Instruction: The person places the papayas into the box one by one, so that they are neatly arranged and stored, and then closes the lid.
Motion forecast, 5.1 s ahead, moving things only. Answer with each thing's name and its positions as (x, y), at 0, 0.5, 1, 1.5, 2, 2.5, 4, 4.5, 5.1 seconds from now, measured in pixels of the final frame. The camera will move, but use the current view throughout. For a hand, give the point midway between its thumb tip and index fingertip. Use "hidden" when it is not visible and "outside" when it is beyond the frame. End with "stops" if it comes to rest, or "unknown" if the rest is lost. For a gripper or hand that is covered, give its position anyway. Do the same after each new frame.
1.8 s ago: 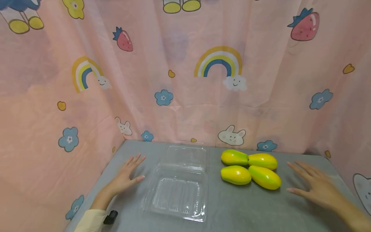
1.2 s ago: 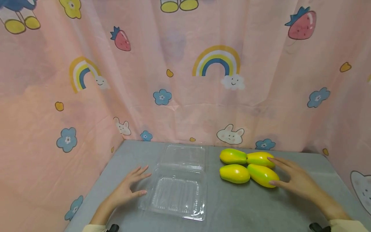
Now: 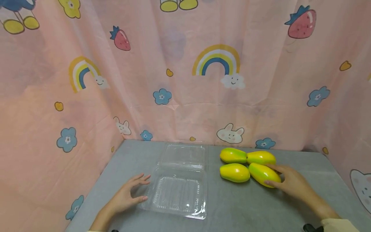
yellow-green papaya: (265, 175) (267, 174) (261, 171) (252, 167) (240, 164) (228, 166) (194, 169) (183, 168) (171, 170)
right hand: (268, 172) (271, 172) (267, 169) (257, 164) (246, 162) (233, 164) (201, 167) (191, 166) (179, 167)

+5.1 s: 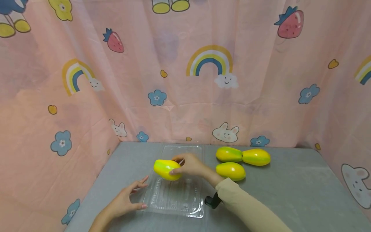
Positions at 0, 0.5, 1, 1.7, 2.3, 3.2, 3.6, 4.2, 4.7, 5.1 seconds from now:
yellow-green papaya: (168, 170) (162, 170) (161, 174) (160, 175) (162, 178) (163, 178) (165, 181) stops
right hand: (175, 167) (171, 167) (170, 171) (169, 174) (171, 176) (172, 176) (172, 175) (175, 178) stops

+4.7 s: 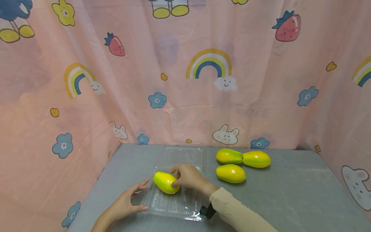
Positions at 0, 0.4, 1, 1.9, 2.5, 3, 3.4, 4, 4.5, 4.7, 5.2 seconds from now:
yellow-green papaya: (231, 173) (231, 173) (231, 173) (231, 173) (231, 173) (231, 173) (230, 173) (230, 173) (229, 174) (228, 173) (219, 171)
right hand: (176, 179) (176, 180) (180, 179) (209, 170) (234, 166) (239, 168) (238, 169) (238, 170) (237, 171) (236, 170) (228, 168)

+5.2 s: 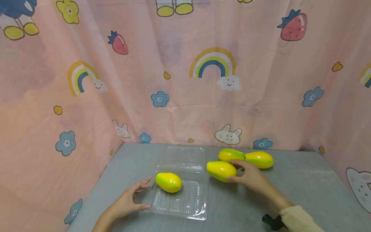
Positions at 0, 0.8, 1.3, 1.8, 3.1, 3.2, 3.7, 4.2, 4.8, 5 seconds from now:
yellow-green papaya: (222, 171) (198, 171) (193, 173) (191, 176) (189, 182) stops
right hand: (231, 168) (207, 169) (202, 172) (200, 174) (197, 180) (197, 180) (197, 181) (197, 181) (197, 181) (194, 181)

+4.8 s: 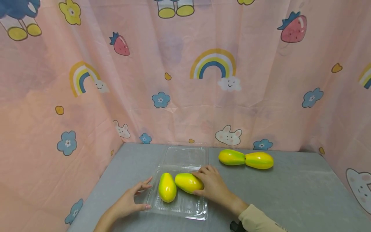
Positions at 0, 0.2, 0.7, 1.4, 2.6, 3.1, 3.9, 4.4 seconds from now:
yellow-green papaya: (168, 188) (168, 188) (168, 188) (167, 186) (163, 184) (164, 183) (163, 178) (164, 179)
right hand: (197, 182) (195, 181) (176, 183) (173, 187) (173, 183) (170, 181) (172, 177) (176, 179)

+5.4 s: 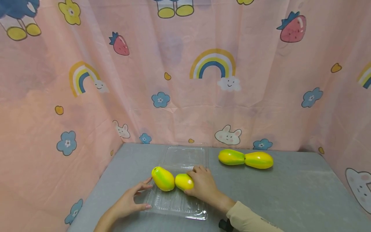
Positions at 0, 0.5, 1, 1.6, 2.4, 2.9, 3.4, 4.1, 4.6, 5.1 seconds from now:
left hand: (158, 194) (159, 194) (159, 194) (158, 178) (167, 174) (167, 175) (165, 175) (155, 186) (153, 195) (154, 197)
right hand: (191, 182) (192, 181) (191, 181) (192, 180) (192, 180) (192, 179) (193, 180) (208, 173) (231, 159) (249, 153)

